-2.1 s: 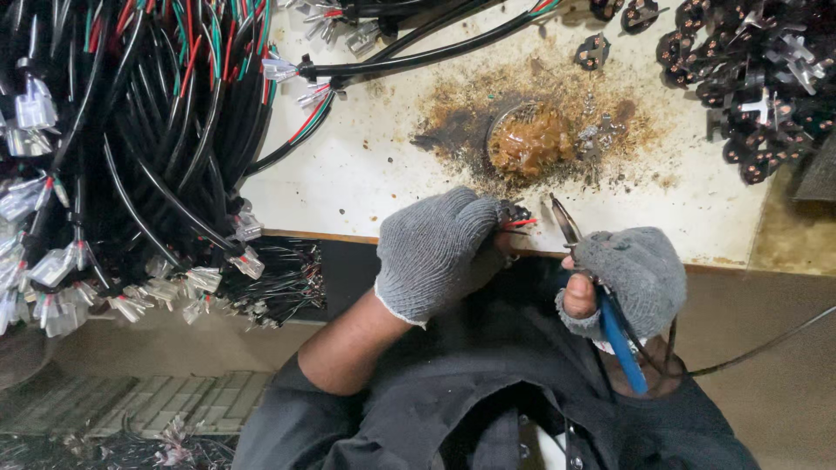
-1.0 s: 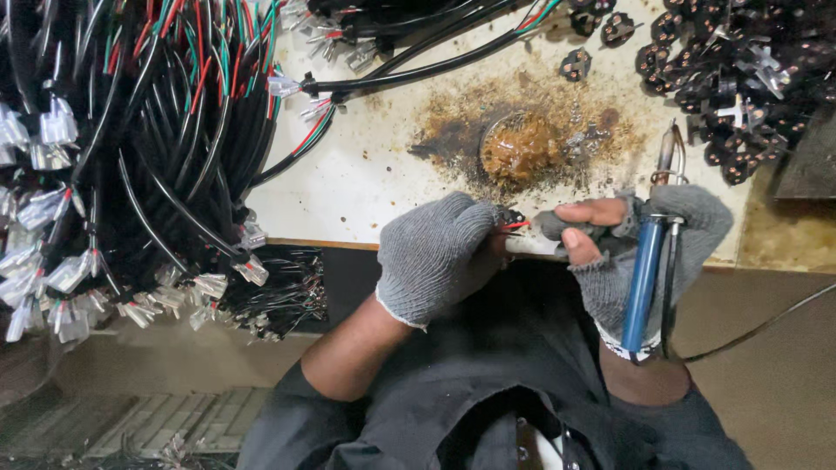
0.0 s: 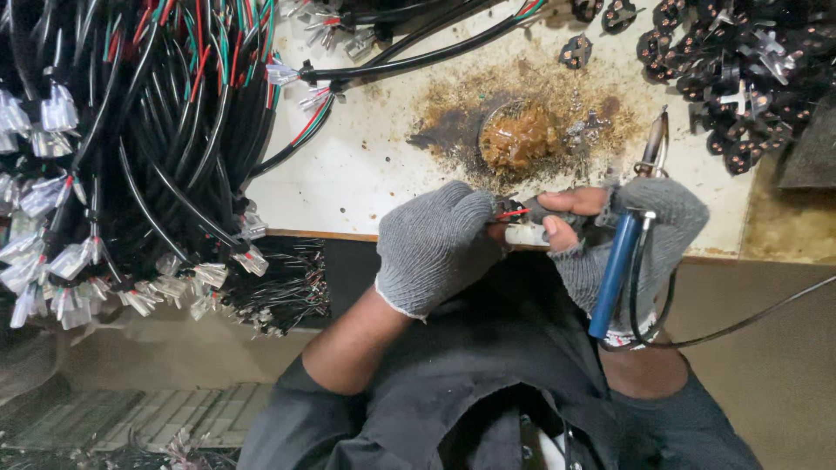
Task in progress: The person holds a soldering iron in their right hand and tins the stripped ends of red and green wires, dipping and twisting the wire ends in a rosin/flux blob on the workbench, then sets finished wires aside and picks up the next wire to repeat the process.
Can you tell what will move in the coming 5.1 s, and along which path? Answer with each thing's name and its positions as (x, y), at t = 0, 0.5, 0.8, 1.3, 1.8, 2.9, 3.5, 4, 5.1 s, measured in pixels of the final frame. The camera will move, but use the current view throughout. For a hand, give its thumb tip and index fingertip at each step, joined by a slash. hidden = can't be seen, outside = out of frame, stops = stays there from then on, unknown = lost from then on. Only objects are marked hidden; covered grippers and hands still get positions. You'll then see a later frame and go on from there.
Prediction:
blue-handled soldering iron: (630, 225) (625, 220) (609, 242) (612, 254) (608, 261) (610, 231) (609, 231) (610, 260) (567, 241)
black cable with plug insert and colored wires: (490, 225) (479, 229) (481, 241) (493, 249) (490, 255) (433, 165) (428, 167) (465, 283) (477, 236)
left hand: (500, 228)/(487, 220) (502, 250)/(491, 221) (501, 248)/(498, 236) (508, 256)/(508, 243) (515, 265)/(497, 257) (472, 163)/(455, 163) (467, 171)/(449, 172) (504, 315)/(486, 298) (493, 237)/(487, 231)
right hand: (546, 215)/(608, 193) (541, 225)/(560, 201) (521, 258)/(552, 231) (529, 245)/(558, 237) (531, 254)/(578, 249) (535, 238)/(603, 207) (533, 226)/(604, 206) (519, 257)/(540, 239) (507, 242)/(520, 213)

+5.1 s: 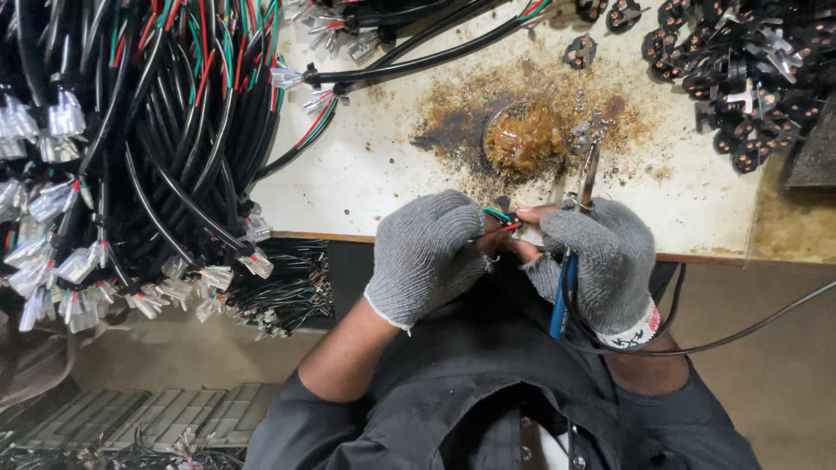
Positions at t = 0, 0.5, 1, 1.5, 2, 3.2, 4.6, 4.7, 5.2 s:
blue-handled soldering iron: (575, 242) (572, 240) (588, 276) (586, 309) (578, 310) (578, 307) (598, 282) (602, 276) (615, 242)
black cable with plug insert and colored wires: (483, 238) (483, 236) (486, 233) (491, 239) (492, 240) (492, 233) (498, 229) (494, 230) (488, 227)
right hand: (514, 243)/(527, 214) (512, 246)/(525, 216) (526, 282)/(545, 228) (551, 287)/(549, 269) (549, 290)/(541, 271) (545, 289)/(543, 270) (558, 271)/(568, 252) (559, 279)/(572, 248) (542, 246)/(548, 222)

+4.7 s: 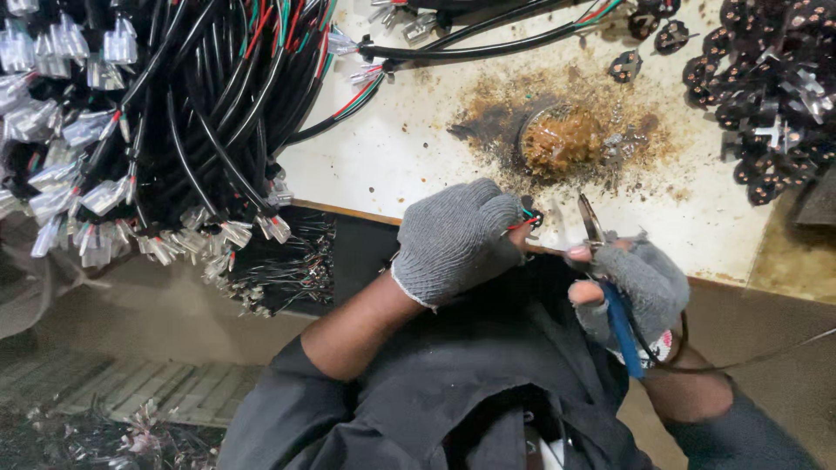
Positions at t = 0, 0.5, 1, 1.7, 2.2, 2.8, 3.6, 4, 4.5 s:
blue-handled soldering iron: (610, 287) (630, 255) (599, 244) (599, 261) (770, 91) (620, 257) (570, 262) (614, 241) (606, 238)
black cable with plug insert and colored wires: (503, 234) (499, 231) (501, 220) (518, 36) (491, 31) stops
round black plug insert: hidden hidden hidden hidden (709, 74) (536, 241) (497, 226) (544, 221) (537, 211)
left hand: (527, 227)/(509, 226) (525, 230)/(511, 224) (521, 229)/(517, 215) (554, 147)/(551, 78) (528, 263)/(498, 251) (539, 263)/(524, 235) (490, 235)/(509, 203) (526, 258)/(536, 220) (233, 132)/(175, 118)
right hand: (568, 285)/(583, 257) (558, 251)/(568, 228) (547, 227)/(554, 215) (570, 231)/(617, 219) (723, 101)/(783, 57) (550, 243)/(575, 234) (537, 234)/(541, 228) (541, 225)/(573, 217) (539, 221)/(572, 232)

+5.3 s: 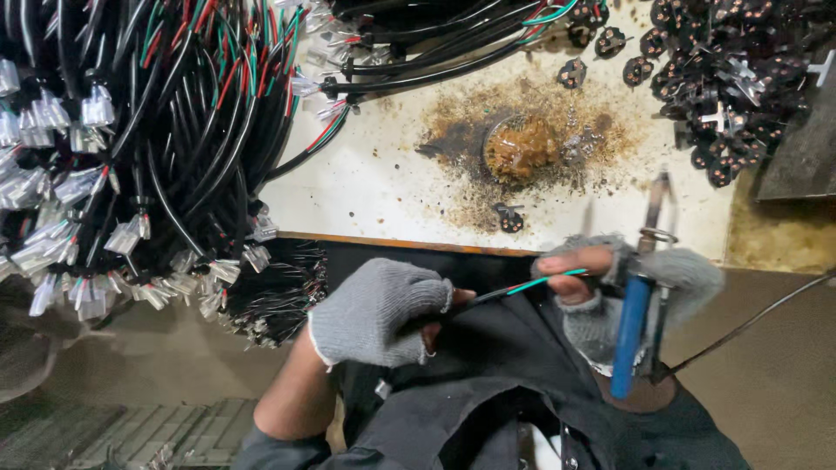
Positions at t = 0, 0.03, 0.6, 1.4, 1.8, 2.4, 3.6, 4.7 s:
blue-handled soldering iron: (640, 283) (626, 284) (588, 279) (592, 317) (582, 308) (601, 319) (602, 251) (573, 242)
black cable with colored wires: (451, 309) (451, 308) (463, 287) (469, 273) (467, 284) (464, 284) (458, 267) (439, 189)
left hand: (433, 341)/(460, 297) (432, 341)/(455, 299) (486, 289)/(476, 287) (477, 290)/(475, 272) (464, 312)/(469, 284) (486, 289)/(495, 270) (491, 248)/(479, 248) (477, 184)/(457, 177)
right hand: (554, 272)/(553, 264) (544, 271)/(546, 266) (518, 279)/(523, 274) (519, 289)/(522, 275) (507, 289)/(512, 283) (520, 301)/(524, 281) (525, 249)/(544, 235) (509, 241)/(537, 224)

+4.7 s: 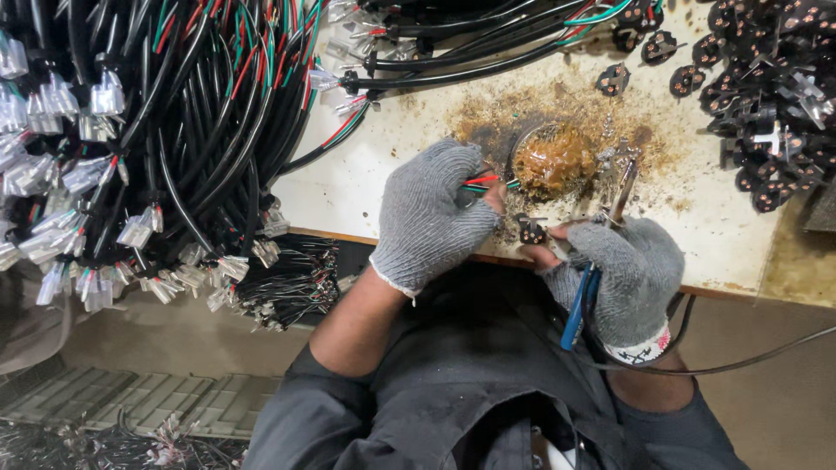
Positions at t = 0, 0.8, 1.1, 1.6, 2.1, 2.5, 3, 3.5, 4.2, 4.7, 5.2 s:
blue-handled soldering iron: (598, 258) (597, 269) (603, 304) (600, 327) (580, 331) (590, 331) (582, 330) (625, 273) (625, 283) (634, 303) (630, 315)
black cable with colored wires: (460, 193) (474, 259) (480, 255) (488, 251) (489, 253) (489, 252) (491, 252) (493, 250) (493, 264) (495, 275) (489, 285)
round black plug insert: (530, 231) (526, 232) (527, 230) (528, 230) (527, 232) (530, 234) (531, 234) (529, 233) (539, 244) (545, 244) (526, 237)
left hand: (502, 191)/(480, 182) (505, 262)/(496, 253) (513, 265)/(508, 246) (516, 262)/(507, 239) (520, 265)/(504, 239) (518, 265)/(508, 238) (522, 262)/(508, 235) (526, 262)/(514, 235) (511, 275)/(510, 250) (509, 289)/(520, 270) (511, 273)/(491, 272)
right hand: (530, 251)/(562, 236) (531, 260)/(556, 233) (558, 322)/(582, 260) (565, 304)/(568, 288) (554, 312)/(551, 291) (566, 308)/(558, 286) (553, 304)/(560, 290) (577, 252)/(597, 242) (549, 265)/(562, 264) (546, 283)/(610, 279) (547, 287)/(555, 280)

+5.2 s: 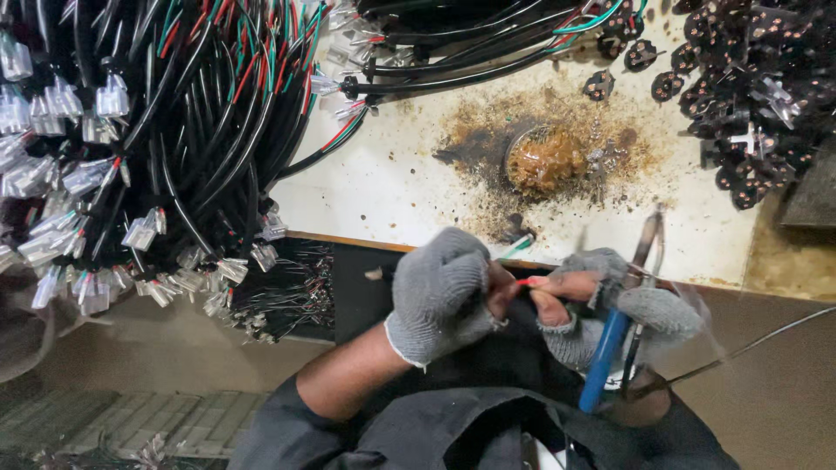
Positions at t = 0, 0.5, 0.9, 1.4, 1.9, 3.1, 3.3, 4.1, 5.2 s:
blue-handled soldering iron: (622, 311) (652, 265) (648, 266) (625, 277) (582, 263) (571, 328) (563, 330) (565, 330) (626, 264)
black cable with colored wires: (486, 285) (459, 175) (453, 185) (485, 283) (489, 249) (493, 245) stops
round black plug insert: (521, 236) (487, 112) (485, 118) (556, 255) (519, 232) stops
left hand: (508, 272)/(488, 271) (498, 180)/(479, 173) (497, 194)/(476, 193) (514, 327)/(498, 305) (504, 260)/(495, 242) (509, 255)/(498, 239) (510, 253)/(501, 235) (509, 256)/(500, 239) (511, 245)/(500, 238)
right hand: (541, 286)/(549, 279) (567, 237)/(601, 242) (567, 241)/(576, 239) (543, 267)/(574, 244) (527, 250)/(539, 230) (542, 310)/(545, 291) (541, 318)/(538, 305) (546, 314)/(547, 304) (551, 264)/(559, 245)

